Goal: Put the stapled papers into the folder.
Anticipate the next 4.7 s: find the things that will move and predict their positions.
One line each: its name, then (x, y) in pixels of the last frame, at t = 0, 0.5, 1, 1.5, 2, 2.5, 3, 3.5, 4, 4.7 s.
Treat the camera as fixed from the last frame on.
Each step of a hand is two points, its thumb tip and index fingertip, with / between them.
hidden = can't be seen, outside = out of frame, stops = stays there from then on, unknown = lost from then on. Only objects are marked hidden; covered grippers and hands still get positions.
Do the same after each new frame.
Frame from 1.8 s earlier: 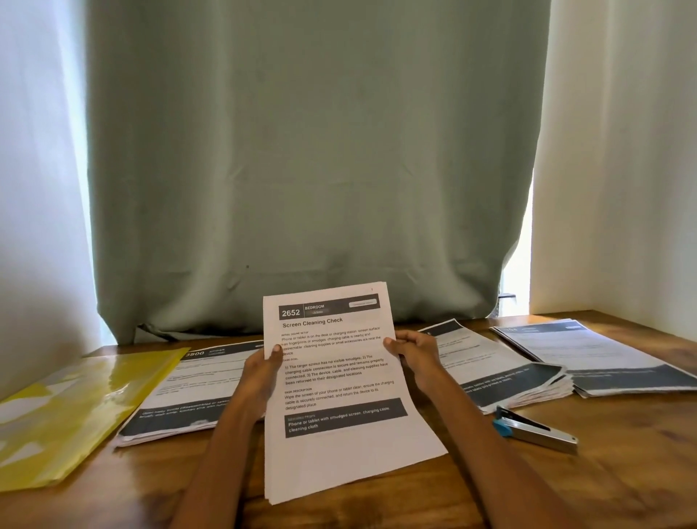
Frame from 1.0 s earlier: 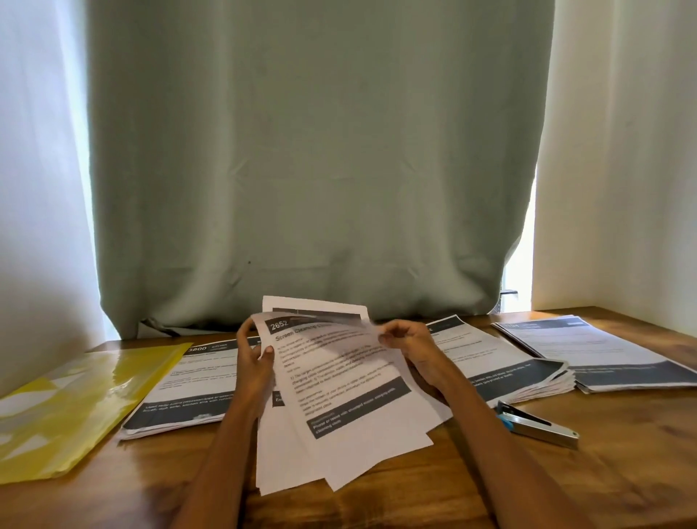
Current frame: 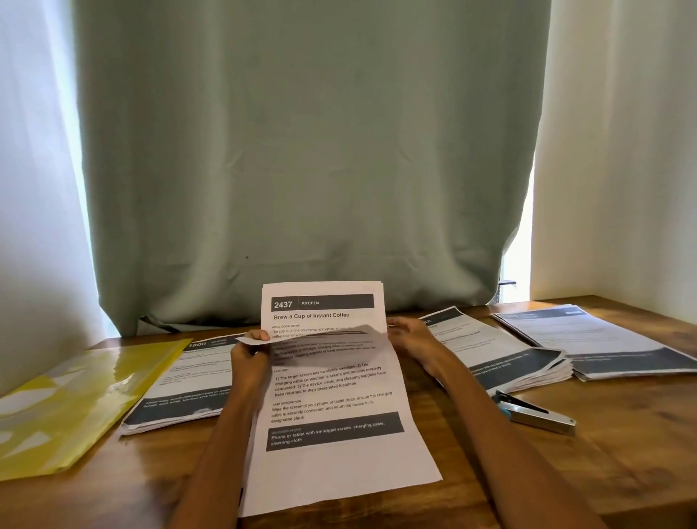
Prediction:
stack of printed papers: (332, 393) (327, 393) (326, 402) (326, 395) (328, 401) (328, 395) (287, 420) (292, 419) (301, 403) (295, 413)
printed sheet numbered 3406: hidden (394, 347) (377, 335) (419, 301) (385, 319) hidden hidden hidden hidden hidden
left hand: (268, 345)/(272, 340) (268, 341)/(274, 337) (268, 350)/(274, 348) (256, 334)/(263, 334) (260, 336)/(268, 339) (260, 339)/(265, 341) (226, 376)/(221, 376) (233, 372)/(231, 369) (240, 355)/(240, 356) (235, 368)/(237, 366)
right hand: (377, 335)/(377, 324) (386, 316)/(393, 314) (401, 311)/(404, 314) (487, 281)/(484, 280) (436, 304)/(430, 305) (375, 322)/(373, 324) (357, 358)/(372, 361) (368, 368)/(380, 360) (385, 340)/(389, 337) (350, 352)/(345, 358)

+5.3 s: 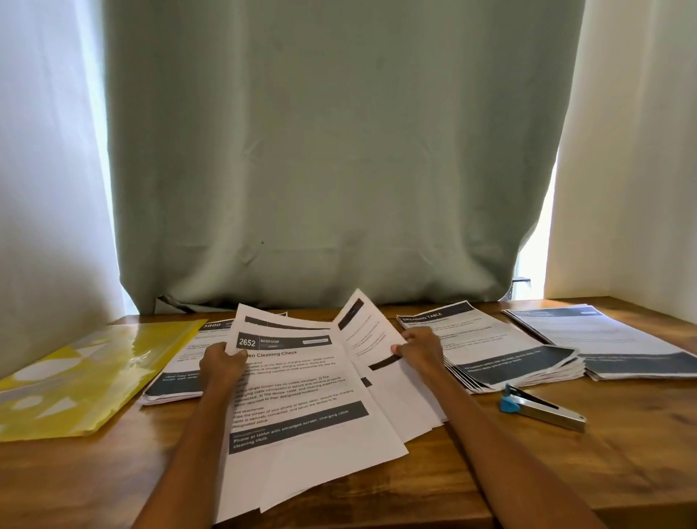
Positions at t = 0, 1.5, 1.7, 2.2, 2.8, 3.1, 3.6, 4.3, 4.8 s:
stack of printed papers: (296, 404) (294, 405) (298, 393) (296, 392) (294, 405) (295, 403) (295, 396) (298, 388) (305, 384)
printed sheet numbered 2945: hidden (382, 360) (381, 341) (374, 348) (381, 372) (382, 361) (379, 326) (425, 285) (412, 288)
left hand: (243, 351)/(235, 350) (230, 344)/(233, 352) (232, 336)/(235, 338) (229, 329)/(234, 333) (228, 343)/(234, 354) (233, 341)/(239, 347) (232, 333)/(236, 336) (237, 326)/(243, 324) (250, 334)/(240, 314)
right hand: (391, 346)/(399, 342) (388, 350)/(400, 344) (403, 332)/(408, 330) (383, 339)/(378, 340) (372, 363)/(392, 355) (390, 348)/(400, 353) (425, 315)/(423, 320) (480, 297)/(478, 300) (463, 295)/(460, 297)

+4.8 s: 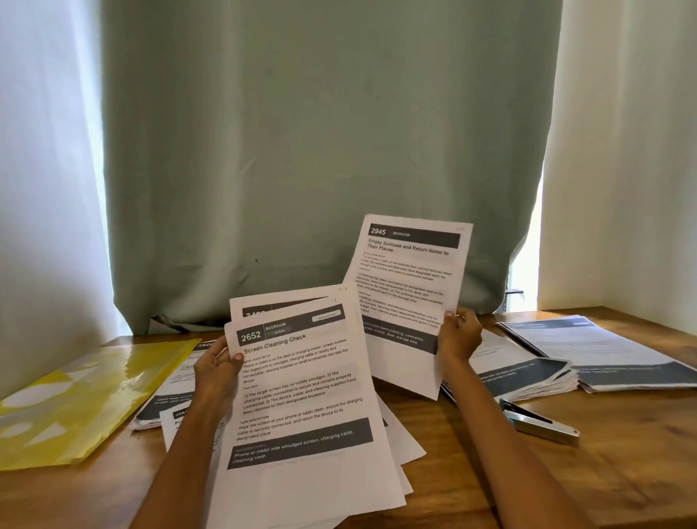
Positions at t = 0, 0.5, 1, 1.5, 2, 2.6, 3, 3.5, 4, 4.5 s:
stack of printed papers: (300, 404) (303, 402) (308, 398) (319, 396) (205, 445) (239, 433) (239, 425) (238, 428) (239, 432) (246, 423)
printed sheet numbered 2945: (405, 303) (362, 322) (339, 313) hidden hidden hidden hidden hidden hidden hidden
printed sheet numbered 2685: hidden hidden hidden hidden hidden hidden hidden hidden (365, 403) (371, 364)
printed sheet with dark bands: hidden hidden hidden hidden (293, 460) (334, 438) (339, 434) (321, 444) (336, 461) (336, 461)
left hand: (243, 354)/(233, 334) (242, 352)/(232, 333) (246, 355)/(238, 337) (265, 360)/(264, 360) (143, 410)/(132, 413) (189, 391)/(191, 384) (194, 380)/(188, 372) (194, 386)/(189, 380) (195, 387)/(188, 381) (202, 379)/(206, 374)
right hand: (455, 310)/(453, 311) (401, 322)/(399, 325) (375, 330)/(371, 331) (355, 340)/(347, 338) (322, 393)/(338, 378) (346, 386)/(367, 371) (351, 385)/(375, 372) (333, 363)/(328, 377) (349, 381)/(372, 381) (396, 340)/(402, 344)

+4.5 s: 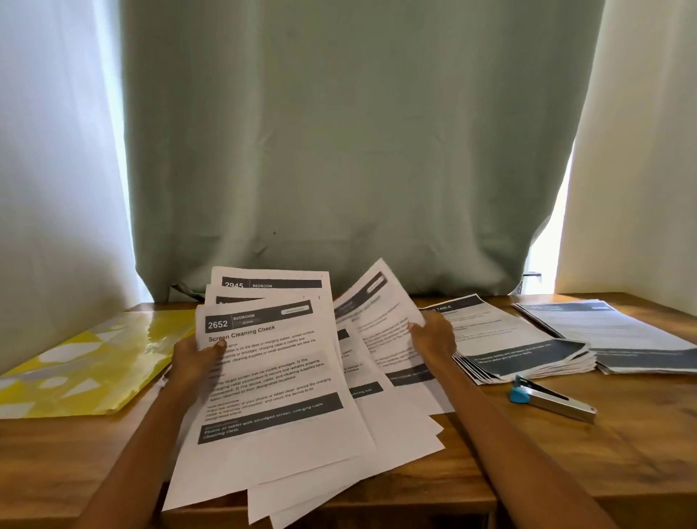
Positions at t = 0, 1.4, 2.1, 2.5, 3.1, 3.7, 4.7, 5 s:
stack of printed papers: (267, 387) (272, 382) (258, 400) (259, 400) (258, 400) (261, 397) (300, 387) (299, 390)
printed sheet numbered 2685: (387, 338) (353, 308) hidden hidden hidden hidden hidden hidden
printed sheet with small text: hidden hidden hidden hidden hidden hidden (403, 337) (436, 278)
printed sheet with dark bands: (370, 404) (370, 404) (370, 404) (372, 403) (373, 402) (372, 402) (416, 386) (416, 386)
left hand: (225, 344)/(228, 339) (231, 332)/(226, 326) (206, 355)/(199, 348) (207, 355)/(200, 347) (208, 354)/(203, 346) (213, 348)/(209, 342) (258, 337)/(257, 333) (256, 336)/(257, 331)
right hand: (413, 315)/(418, 320) (388, 301)/(382, 295) (361, 359)/(377, 347) (355, 361)/(370, 351) (354, 372)/(364, 351) (368, 362)/(376, 356) (438, 314)/(438, 313) (483, 295)/(487, 294)

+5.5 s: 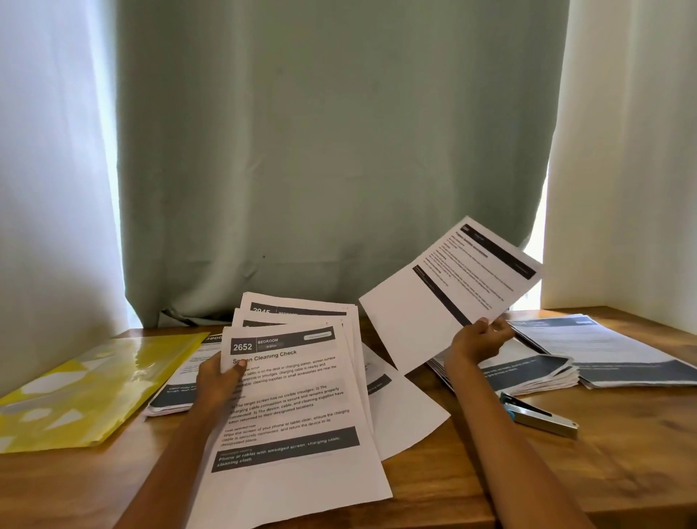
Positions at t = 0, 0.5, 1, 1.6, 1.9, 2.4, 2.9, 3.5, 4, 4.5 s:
stack of printed papers: (288, 412) (288, 413) (288, 409) (292, 416) (287, 427) (296, 415) (298, 410) (322, 416) (350, 310) (345, 310)
printed sheet with small text: (449, 294) (449, 298) (395, 313) hidden hidden hidden hidden hidden hidden hidden
printed sheet with dark bands: (392, 406) (392, 406) (392, 406) (392, 406) (380, 402) (378, 369) (370, 356) hidden hidden hidden
left hand: (244, 361)/(246, 354) (247, 359)/(248, 350) (245, 355)/(246, 344) (248, 366)/(249, 357) (233, 380)/(235, 374) (241, 365)/(240, 358) (240, 360)/(240, 353) (259, 372)/(247, 358) (304, 255)/(301, 249) (290, 266)/(278, 257)
right hand: (485, 317)/(500, 318) (488, 324)/(503, 324) (439, 312)/(444, 309) (358, 341)/(356, 337) (368, 372)/(391, 362) (395, 343)/(394, 350) (397, 338)/(390, 339) (381, 311)/(370, 330) (400, 267)/(405, 260) (393, 269)/(407, 260)

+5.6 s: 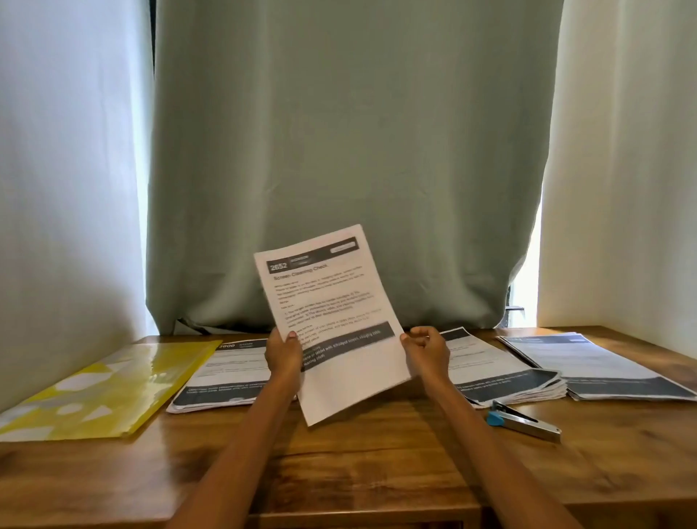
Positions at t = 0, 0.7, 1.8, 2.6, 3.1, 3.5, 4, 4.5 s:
stack of printed papers: (332, 322) (355, 341) (342, 326) (352, 385) (340, 407) (342, 416) (343, 416) (338, 414)
left hand: (293, 329)/(291, 324) (281, 342)/(264, 331) (293, 351)/(288, 345) (283, 342)/(286, 340) (273, 337)/(280, 345) (280, 345)/(286, 353) (277, 348)/(281, 355) (266, 343)/(274, 351)
right hand: (404, 333)/(413, 330) (405, 346)/(420, 341) (397, 344)/(413, 334) (368, 325)/(371, 316) (376, 346)/(385, 344) (371, 345)/(381, 344) (363, 341)/(369, 342) (315, 382)/(313, 386)

